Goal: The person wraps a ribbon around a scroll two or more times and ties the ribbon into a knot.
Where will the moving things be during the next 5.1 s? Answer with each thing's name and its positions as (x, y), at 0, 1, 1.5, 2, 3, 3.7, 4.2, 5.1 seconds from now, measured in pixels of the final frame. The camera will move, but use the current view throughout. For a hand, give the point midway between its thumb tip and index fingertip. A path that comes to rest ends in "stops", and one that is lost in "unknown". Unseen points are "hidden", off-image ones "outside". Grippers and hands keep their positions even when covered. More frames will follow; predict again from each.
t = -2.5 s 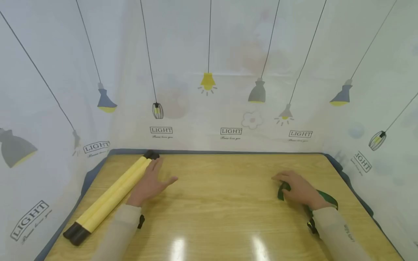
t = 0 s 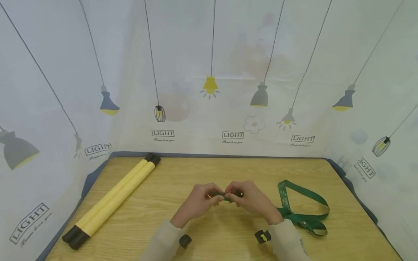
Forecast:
green ribbon: (318, 198) (317, 198) (308, 193) (299, 189) (261, 188) (268, 184) (268, 183) (267, 198)
left hand: (224, 194) (215, 193) (202, 191) (194, 187) (175, 182) (164, 181) (155, 184) (145, 193)
right hand: (225, 193) (232, 196) (243, 196) (251, 195) (267, 188) (284, 183) (298, 179) (300, 195)

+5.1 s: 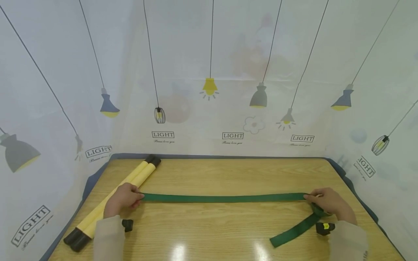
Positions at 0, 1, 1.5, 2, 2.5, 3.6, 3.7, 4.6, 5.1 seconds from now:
yellow scroll with dark end caps: (111, 199) (111, 199) (111, 199) (116, 199) (116, 199) (143, 188) (145, 185) (177, 196) (198, 200)
left hand: (146, 195) (143, 195) (140, 180) (137, 179) (135, 181) (150, 180) (152, 179) (182, 176) (199, 177)

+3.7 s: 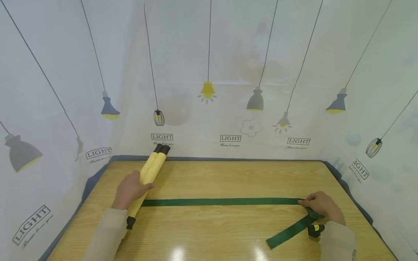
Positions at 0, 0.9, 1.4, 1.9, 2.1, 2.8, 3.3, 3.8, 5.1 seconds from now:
yellow scroll with dark end caps: (144, 186) (175, 196) (195, 201) (210, 203) (215, 204) (223, 206) stops
left hand: (151, 180) (180, 177) (197, 179) (211, 184) (215, 185) (224, 190) (224, 188) (217, 187) (179, 198)

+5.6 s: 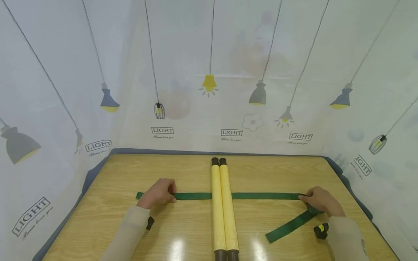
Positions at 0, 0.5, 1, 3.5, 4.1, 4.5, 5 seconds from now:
green ribbon: (263, 196) (261, 196) (251, 195) (236, 196) stops
left hand: (178, 193) (175, 190) (163, 188) (118, 186) (158, 188) (174, 194) (179, 193)
right hand: (299, 196) (299, 194) (305, 189) (335, 189) (296, 185) (282, 190) (274, 197)

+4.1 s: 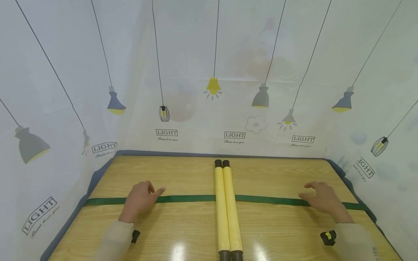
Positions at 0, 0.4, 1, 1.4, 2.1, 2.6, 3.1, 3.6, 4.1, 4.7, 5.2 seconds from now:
green ribbon: (239, 198) (239, 198) (239, 198) (239, 198) (239, 198) (238, 197) (238, 196) (237, 196) (237, 196) (238, 195) (232, 176)
left hand: (162, 189) (178, 195) (183, 194) (185, 196) (185, 196) (185, 190) (193, 174) (204, 167) (219, 170) (230, 176) (232, 180)
right hand: (299, 187) (285, 192) (277, 199) (276, 197) (277, 197) (272, 187) (271, 171) (259, 168) (248, 167) (238, 170) (232, 174)

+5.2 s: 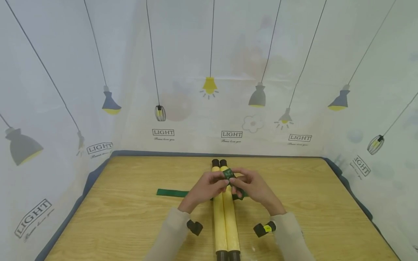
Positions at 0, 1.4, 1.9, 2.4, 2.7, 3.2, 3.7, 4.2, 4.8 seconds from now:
green ribbon: (229, 175) (228, 187) (224, 187) (225, 184) (228, 186) (225, 183) (224, 184) (225, 178) (222, 181)
left hand: (228, 180) (226, 182) (226, 190) (223, 182) (220, 178) (214, 171) (208, 168) (198, 166) (188, 168)
right hand: (228, 174) (231, 183) (230, 184) (233, 183) (233, 182) (241, 179) (246, 175) (251, 170) (256, 171)

